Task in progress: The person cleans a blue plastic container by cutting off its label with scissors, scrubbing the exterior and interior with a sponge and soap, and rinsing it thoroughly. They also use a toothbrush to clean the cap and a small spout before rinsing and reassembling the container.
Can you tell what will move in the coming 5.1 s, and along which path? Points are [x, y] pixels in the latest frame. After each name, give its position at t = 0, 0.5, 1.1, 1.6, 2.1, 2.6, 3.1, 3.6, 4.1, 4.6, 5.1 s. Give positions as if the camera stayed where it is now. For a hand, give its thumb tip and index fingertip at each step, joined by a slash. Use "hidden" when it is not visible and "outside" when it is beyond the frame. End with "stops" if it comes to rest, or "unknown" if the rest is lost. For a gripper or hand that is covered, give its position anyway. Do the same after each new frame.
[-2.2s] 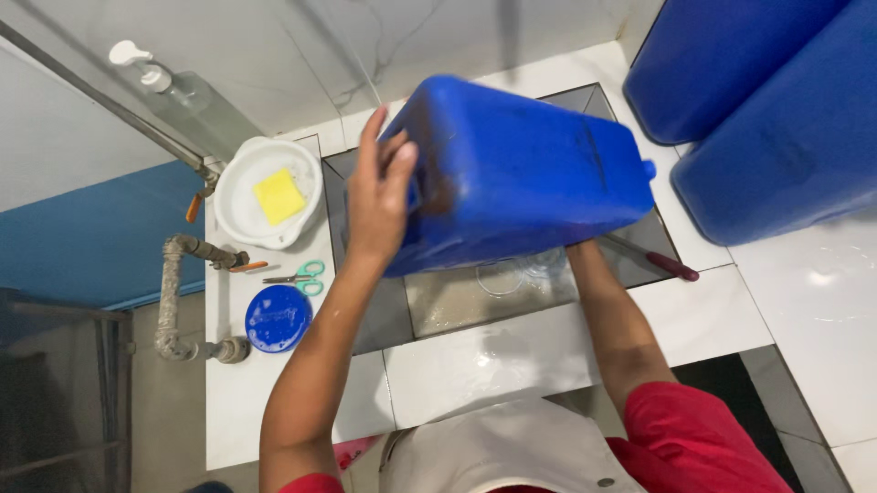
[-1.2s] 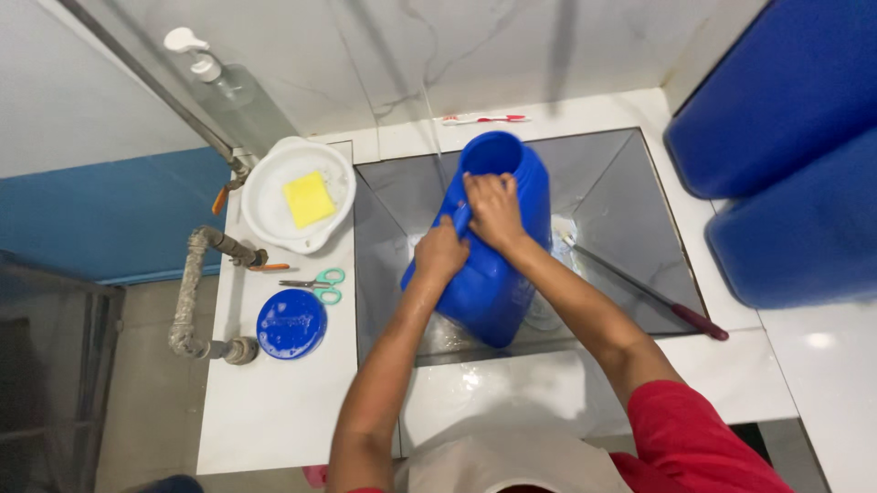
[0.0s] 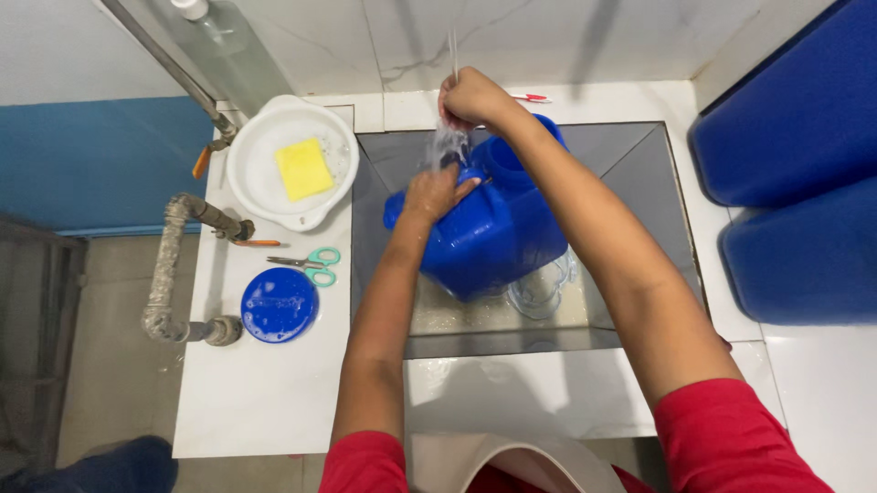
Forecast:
blue plastic jerrycan: [486, 219] [470, 244] [489, 242] [452, 175] [401, 172] [396, 206] [365, 226] [339, 220] [352, 172] [558, 226] [640, 185]
wide orange valve lever: [201, 162] [201, 162] [210, 149] [180, 164] [180, 164] [180, 164] [180, 164] [180, 164] [180, 164] [180, 164] [184, 152]
left hand: [470, 181]/[448, 180] [361, 171]/[368, 170] [216, 139]/[199, 152] [381, 256]/[397, 254] [355, 312]/[383, 298] [288, 364]/[326, 339] [255, 383]/[293, 357] [235, 387]/[274, 358] [259, 364]/[289, 334] [351, 298]/[318, 225] [213, 104]/[184, 116]
right hand: [449, 100]/[444, 114] [457, 208]/[442, 176] [470, 203]/[465, 173] [445, 65]/[445, 10] outside outside [397, 3]/outside [407, 19]/[441, 3] [383, 7]/outside [612, 173]/[609, 164] [533, 206]/[531, 201]

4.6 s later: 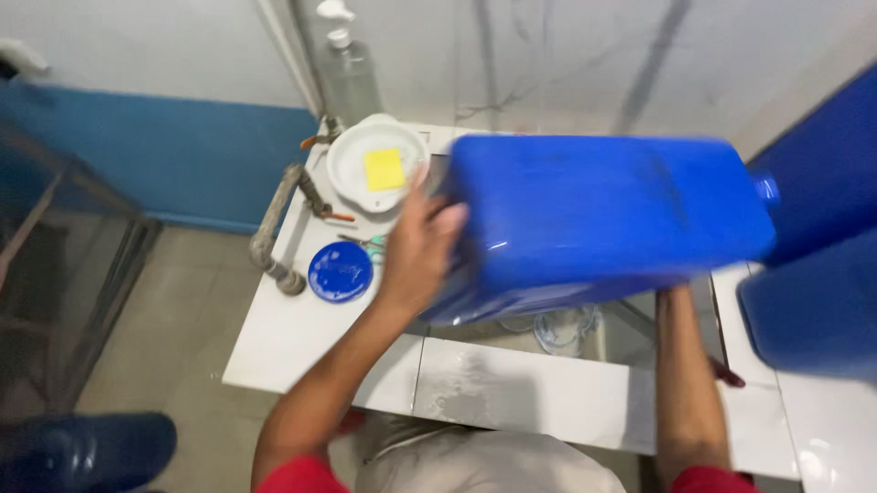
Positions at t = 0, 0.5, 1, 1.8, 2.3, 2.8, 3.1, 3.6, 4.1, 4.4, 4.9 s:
blue plastic jerrycan: [596, 219] [658, 214] [616, 199] [588, 200] [602, 197] [610, 196] [611, 201] [618, 206] [616, 203] [612, 203] [614, 176]
wide orange valve lever: [310, 142] [297, 155] [305, 140] [305, 163] stops
thin orange valve lever: [338, 216] [338, 216] [338, 216] [310, 204] [312, 195] [304, 198] [309, 203] [304, 205] [307, 202] [314, 201] [338, 221]
left hand: [449, 223]/[425, 181] [328, 125]/[303, 132] [326, 143]/[304, 138] [302, 198]/[291, 193] [313, 200]/[298, 190] [312, 204]/[294, 193] [313, 207]/[295, 195] [311, 210]/[292, 199] [315, 211]/[294, 194] [325, 214]/[295, 189] [384, 198]/[398, 185]
right hand: [639, 200]/[637, 196] [571, 227]/[569, 226] [555, 232]/[553, 230] [548, 235]/[545, 232] [546, 238]/[545, 234] [543, 239]/[541, 235] [543, 242]/[542, 237] [544, 240]/[543, 235] [544, 239]/[543, 233] [545, 239]/[545, 232] [550, 230]/[549, 223]

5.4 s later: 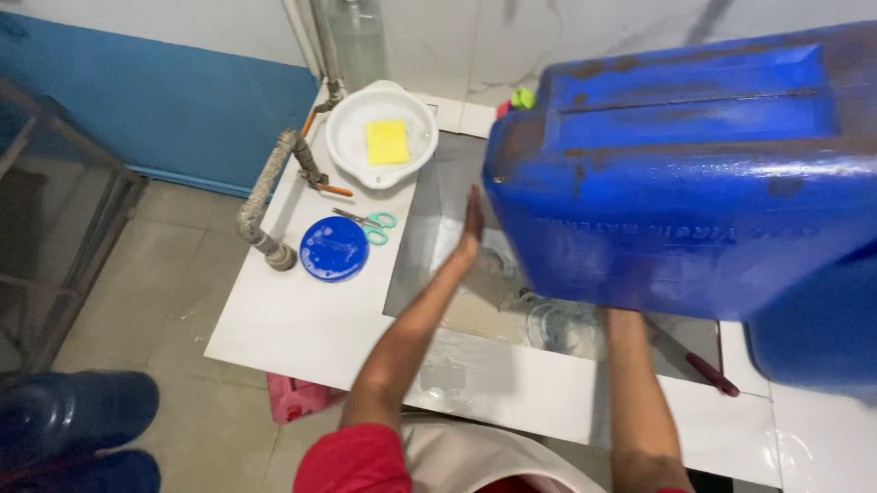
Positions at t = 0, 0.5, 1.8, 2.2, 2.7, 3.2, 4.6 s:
blue plastic jerrycan: [685, 171] [596, 248] [614, 308] stops
large round blue lid: [334, 249] [334, 249] [345, 240] [500, 199] [527, 186] [522, 190] [542, 140]
wide orange valve lever: [308, 122] [309, 141] [325, 112] stops
left hand: [469, 163]/[469, 147] [333, 134]/[312, 131] [378, 254]/[338, 209] [479, 169]/[489, 192] [518, 161]/[521, 166] [516, 160]/[521, 169] [500, 193]/[512, 178]
right hand: [700, 206]/[703, 194] [693, 256]/[702, 238] [540, 146]/[539, 151] [537, 126]/[529, 130] [537, 128]/[528, 141] [534, 126]/[526, 136] [533, 193]/[524, 186]

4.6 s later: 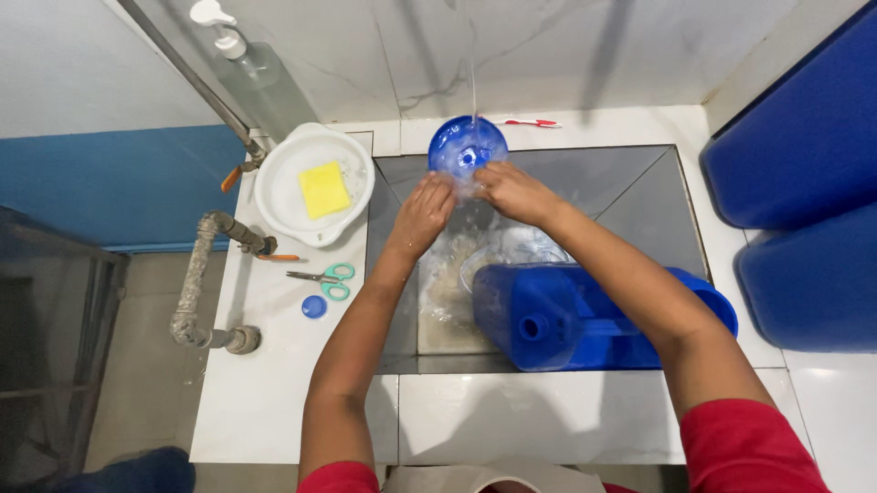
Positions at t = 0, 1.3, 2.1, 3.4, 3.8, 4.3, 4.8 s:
large round blue lid: [467, 152] [504, 194] [466, 155] [488, 154] [551, 173] [585, 180] [610, 206]
small blue spout cap: [314, 307] [314, 307] [314, 307] [444, 188] [482, 161] [493, 144] [499, 255]
left hand: [447, 207]/[455, 189] [491, 150]/[493, 150] [453, 198]/[461, 188] [434, 174]/[440, 173] [472, 154]/[476, 153] [488, 145]/[492, 140] [488, 259]/[492, 247]
right hand: [483, 197]/[473, 191] [466, 124]/[453, 133] [469, 150]/[464, 146] [498, 196]/[477, 185] [592, 152]/[572, 140] [628, 165]/[613, 157] [654, 195]/[640, 188]

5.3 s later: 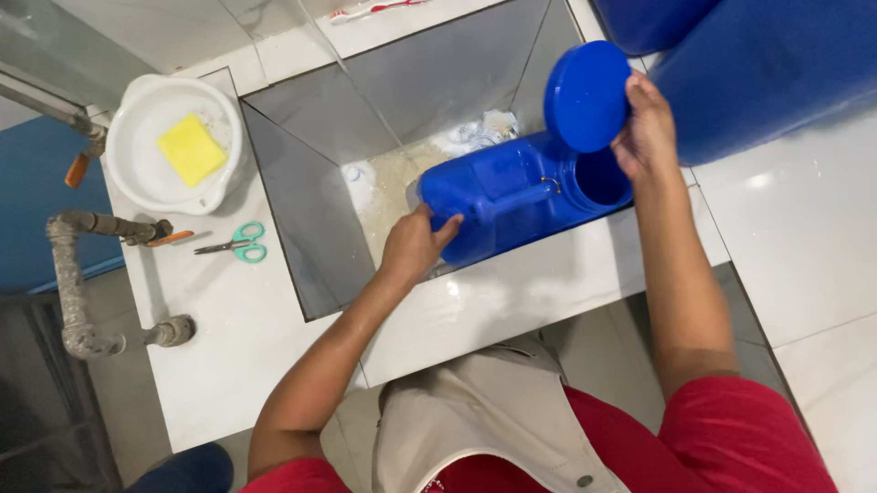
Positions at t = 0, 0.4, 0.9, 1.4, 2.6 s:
blue plastic jerrycan: [521, 196] [522, 187] [521, 188] [518, 190] [415, 182]
large round blue lid: [589, 96] [633, 118] [603, 164] [599, 164] [400, 113]
small blue spout cap: [438, 222] [455, 217] [451, 212] [455, 203] hidden
left hand: [461, 225]/[432, 217] [452, 246]/[453, 200] [458, 224]/[433, 205] [467, 219]/[443, 209] [396, 156]/[367, 145]
right hand: [633, 77]/[614, 67] [680, 100]/[659, 88] [624, 131]/[625, 106] [591, 154]/[632, 145] [326, 61]/[321, 70]

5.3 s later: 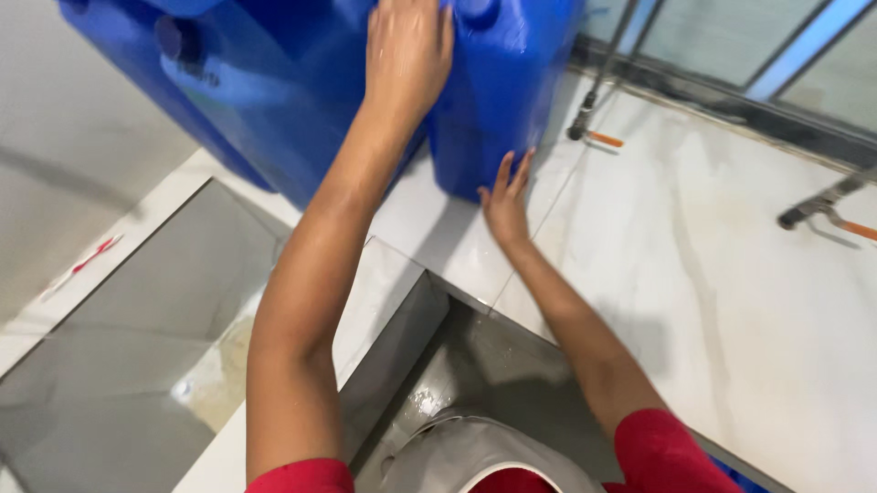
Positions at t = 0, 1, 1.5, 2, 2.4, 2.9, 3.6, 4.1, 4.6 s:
pink jerrycan with purple lid: outside outside [242, 392] [235, 441] outside outside [131, 365] [79, 367] [115, 379]
left hand: [446, 16]/[437, 3] [137, 379]/[131, 367] [259, 389]/[236, 383] [204, 451]/[200, 450] outside unknown
right hand: [480, 187]/[515, 154] [279, 303]/[244, 292] [155, 358]/[126, 337] [144, 356]/[122, 337] [97, 407]/[78, 415] [66, 273]/[59, 275] outside outside [72, 308]/[93, 293]

